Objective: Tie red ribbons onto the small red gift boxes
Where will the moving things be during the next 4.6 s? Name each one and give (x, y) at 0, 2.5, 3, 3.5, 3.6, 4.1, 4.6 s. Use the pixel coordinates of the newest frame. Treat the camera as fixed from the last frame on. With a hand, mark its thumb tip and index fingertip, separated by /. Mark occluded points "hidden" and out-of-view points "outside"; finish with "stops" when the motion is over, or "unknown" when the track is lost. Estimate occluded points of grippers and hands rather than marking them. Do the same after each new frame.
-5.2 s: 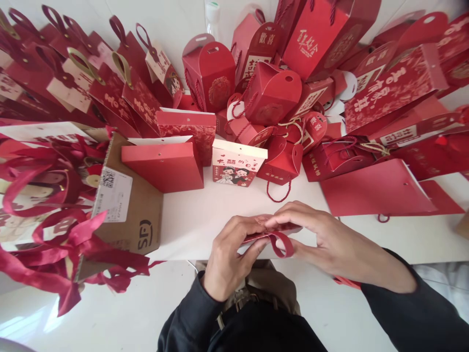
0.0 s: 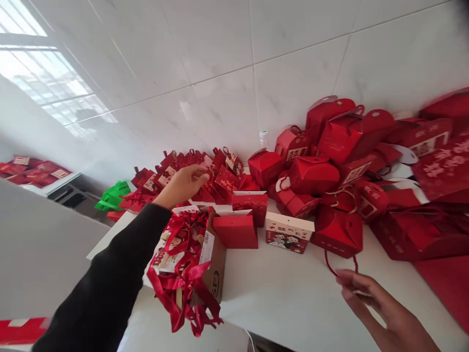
plain red tapered gift box: (449, 286) (302, 154) (294, 168) (283, 244) (276, 253) (247, 217) (190, 199)
cardboard box of ribbons: (189, 262) (189, 262) (189, 262) (189, 262) (189, 262) (190, 268) (176, 292)
left hand: (211, 174)/(210, 172) (236, 211)/(245, 189) (164, 213)/(164, 199) (137, 284)/(144, 271) (144, 282)/(152, 267) (165, 289)/(172, 277) (148, 326)/(150, 313)
right hand: (342, 290)/(336, 277) (327, 142)/(331, 125) (315, 156)/(322, 138) (304, 228)/(305, 208) (289, 240)/(290, 218) (266, 202)/(274, 183) (196, 187)/(200, 177)

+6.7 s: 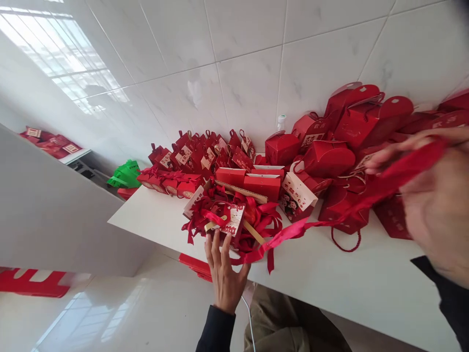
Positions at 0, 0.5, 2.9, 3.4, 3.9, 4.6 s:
cardboard box of ribbons: (230, 219) (235, 216) (242, 206) stops
small red gift box with cord handles: (343, 207) (343, 207) (355, 205) (354, 243) (353, 238) (353, 238)
red satin ribbon: (328, 245) (390, 257) (431, 258) (422, 269) (412, 282) (394, 270)
left hand: (244, 252)/(230, 233) (245, 244)/(226, 225) (357, 206)/(346, 183) (353, 258)/(347, 229) (398, 283)/(404, 288) (379, 263)/(386, 266)

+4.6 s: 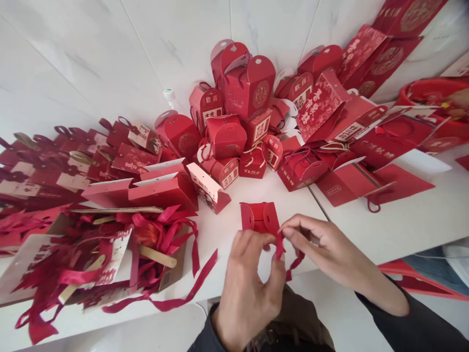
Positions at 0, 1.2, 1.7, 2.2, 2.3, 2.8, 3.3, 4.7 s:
small red gift box with cord handles: (259, 218) (265, 220) (266, 221) (266, 221) (267, 221) (259, 222) (258, 224) (267, 237)
red satin ribbon: (284, 248) (299, 219) (299, 219) (298, 236) (288, 241) (282, 248) (280, 248) (272, 222)
left hand: (273, 248)/(279, 247) (261, 218)/(266, 214) (263, 218)/(268, 215) (259, 213)/(265, 215) (259, 213)/(264, 214) (248, 225)/(239, 212) (245, 220)/(245, 218) (243, 216)/(246, 216)
right hand: (280, 230)/(281, 241) (299, 214)/(308, 222) (298, 214)/(308, 224) (287, 206)/(283, 205) (279, 209)/(271, 198) (257, 215)/(258, 220) (250, 216)/(251, 222) (281, 227)/(282, 229)

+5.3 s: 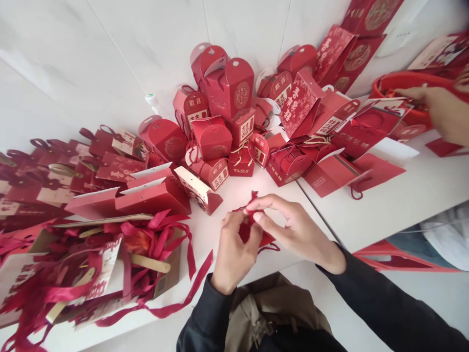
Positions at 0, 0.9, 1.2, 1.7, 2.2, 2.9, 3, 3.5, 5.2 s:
small red gift box with cord handles: (255, 228) (255, 228) (255, 228) (255, 228) (255, 228) (252, 236) (253, 236) (266, 242) (266, 242)
red satin ribbon: (251, 203) (245, 220) (247, 222) (252, 223) (255, 223) (235, 229) (234, 232) (248, 231) (248, 221)
left hand: (254, 219)/(257, 214) (246, 220)/(251, 218) (249, 223)/(252, 220) (237, 232)/(238, 240) (241, 218)/(244, 223) (218, 220)/(224, 225) (212, 222)/(215, 227) (218, 222)/(222, 227) (245, 225)/(242, 226)
right hand: (256, 214)/(247, 212) (254, 222)/(249, 224) (257, 217)/(262, 218) (278, 218)/(288, 225) (280, 209)/(273, 208) (261, 229)/(257, 210) (261, 234)/(257, 212) (267, 222)/(265, 219) (266, 225)/(258, 223)

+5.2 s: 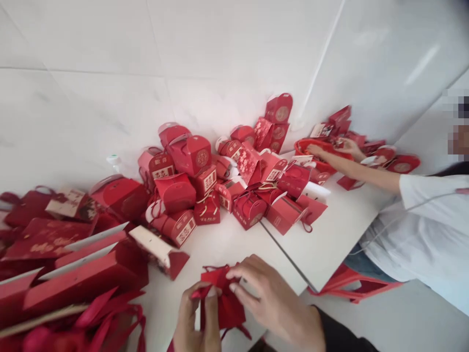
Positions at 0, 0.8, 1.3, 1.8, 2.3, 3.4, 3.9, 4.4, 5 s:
red satin ribbon: (217, 284) (222, 294) (224, 288) (226, 288) (230, 286) (232, 285) (234, 286) (233, 294) (234, 296)
left hand: (213, 290)/(211, 291) (234, 291)/(239, 296) (224, 280)/(235, 292) (224, 279)/(228, 299) (225, 278)/(228, 302) (229, 279)/(233, 307) (238, 291)/(236, 290) (236, 300)/(232, 287) (234, 297)/(233, 283)
right hand: (235, 284)/(227, 284) (228, 286)/(217, 288) (231, 281)/(227, 282) (235, 292)/(235, 294) (239, 303)/(240, 311) (239, 280)/(237, 280) (242, 302)/(240, 305) (242, 297)/(225, 274) (241, 290)/(227, 278)

